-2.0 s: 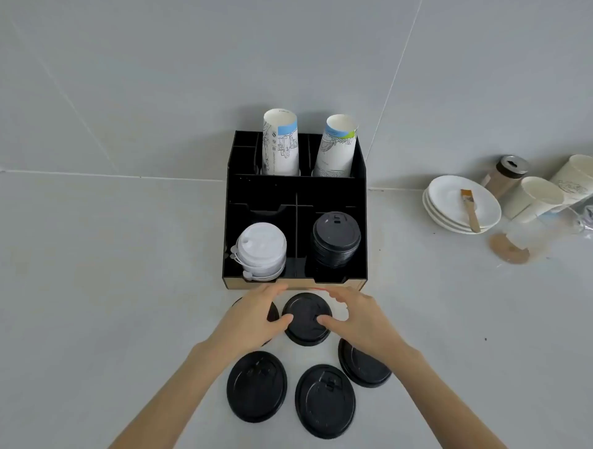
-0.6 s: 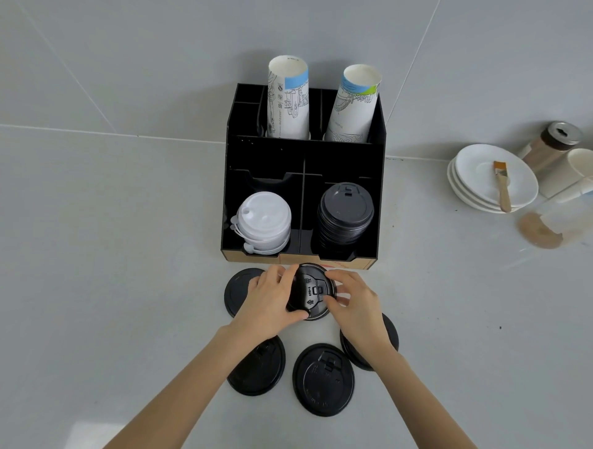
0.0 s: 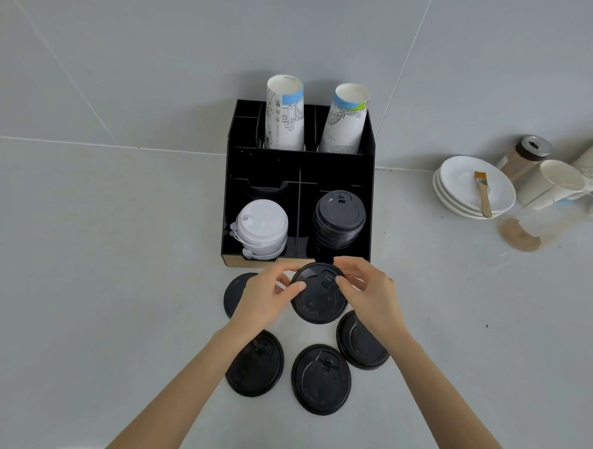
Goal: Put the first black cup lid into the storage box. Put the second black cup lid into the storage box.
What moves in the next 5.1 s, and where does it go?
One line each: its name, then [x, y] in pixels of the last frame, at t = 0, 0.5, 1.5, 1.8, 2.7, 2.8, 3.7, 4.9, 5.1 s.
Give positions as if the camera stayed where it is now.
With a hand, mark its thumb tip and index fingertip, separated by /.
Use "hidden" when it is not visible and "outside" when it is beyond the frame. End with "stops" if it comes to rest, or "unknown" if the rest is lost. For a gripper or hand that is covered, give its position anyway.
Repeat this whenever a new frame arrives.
black cup lid: [319, 293] [317, 267] [341, 205] [340, 207] [342, 210] [341, 209] [343, 208] [343, 208] hidden
black cup lid: [363, 340] [363, 340] [363, 340] [363, 340] [363, 340] [363, 340] [363, 338] [345, 237] [344, 216]
left hand: [304, 280]/[306, 261] [299, 257]/[295, 243] [329, 210]/[316, 188] [328, 210]/[315, 191] [340, 223]/[324, 187] [339, 222]/[323, 187] [358, 342]/[350, 299] [339, 252]/[326, 207] [338, 229]/[324, 188]
right hand: [338, 277]/[331, 257] [344, 270]/[343, 250] [360, 207]/[363, 186] [355, 207]/[359, 186] [361, 210]/[362, 193] [359, 213]/[360, 194] [378, 349]/[383, 309] [357, 257]/[363, 225] [357, 233]/[362, 205]

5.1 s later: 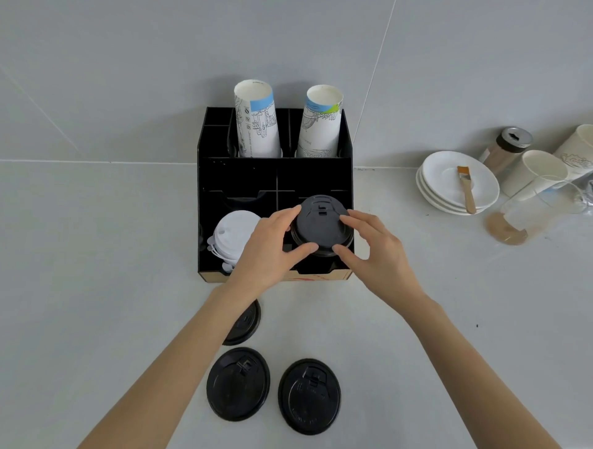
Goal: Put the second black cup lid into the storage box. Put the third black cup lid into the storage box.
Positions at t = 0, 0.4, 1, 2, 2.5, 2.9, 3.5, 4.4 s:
black cup lid: [322, 225] [323, 212] stops
black cup lid: [234, 318] [234, 318] [234, 318] [234, 318] [232, 316] [233, 317] [255, 309] [308, 286]
left hand: [315, 240]/[300, 197] [317, 226]/[302, 190] [314, 229]/[300, 193] [220, 290]/[219, 265] [223, 314]/[216, 287] [224, 317]/[214, 291] [247, 318]/[238, 284] [312, 307]/[295, 249]
right hand: [336, 243]/[340, 212] [335, 229]/[339, 201] [330, 233]/[338, 206] [272, 300]/[276, 274] [251, 324]/[258, 305] [247, 322]/[253, 297] [275, 302]/[273, 281] [325, 262]/[319, 245]

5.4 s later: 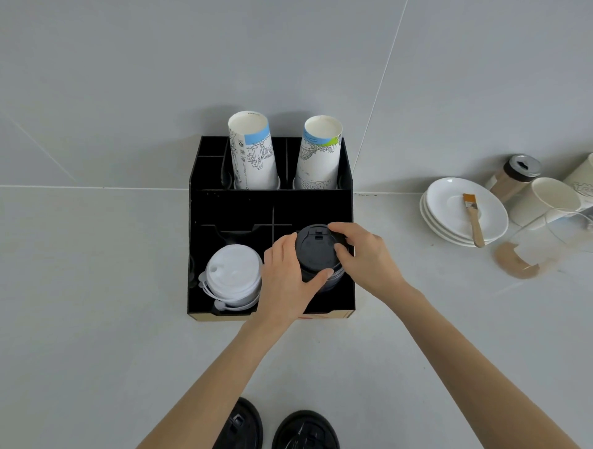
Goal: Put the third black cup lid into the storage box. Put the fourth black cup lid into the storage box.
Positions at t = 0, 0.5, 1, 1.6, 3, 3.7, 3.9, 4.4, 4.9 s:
black cup lid: [232, 433] [232, 433] [232, 433] [231, 436] [270, 362] [318, 258] [321, 247] stops
left hand: [330, 266]/[297, 228] [328, 271]/[296, 231] [279, 326]/[258, 278] outside/[209, 388] [263, 390]/[249, 332] [318, 278]/[293, 239] [324, 264]/[297, 228] [320, 270]/[300, 234] [310, 291]/[297, 250]
right hand: [340, 242]/[331, 222] [340, 250]/[333, 226] [315, 303]/[312, 266] outside/[249, 389] [282, 390]/[283, 341] [330, 277]/[330, 238] [336, 264]/[334, 228] [336, 268]/[335, 235] [336, 284]/[338, 244]

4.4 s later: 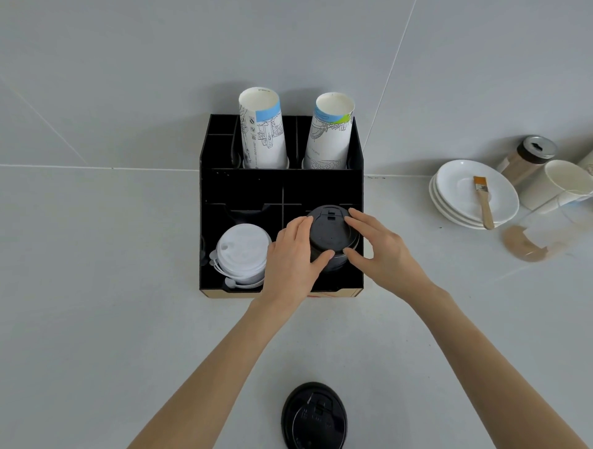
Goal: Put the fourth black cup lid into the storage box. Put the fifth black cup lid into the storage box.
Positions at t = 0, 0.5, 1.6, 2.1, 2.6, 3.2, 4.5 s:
black cup lid: [314, 420] [314, 420] [316, 417] [313, 407] [322, 354] [333, 258] [331, 232]
left hand: [330, 248]/[311, 213] [320, 267]/[307, 228] outside/[304, 381] [302, 440]/[304, 377] [313, 388]/[305, 327] [323, 282]/[306, 232] [325, 248]/[312, 207]
right hand: [346, 246]/[345, 214] [347, 261]/[349, 222] outside/[336, 393] [323, 448]/[331, 391] [331, 393]/[341, 336] [345, 285]/[354, 234] [341, 250]/[350, 213]

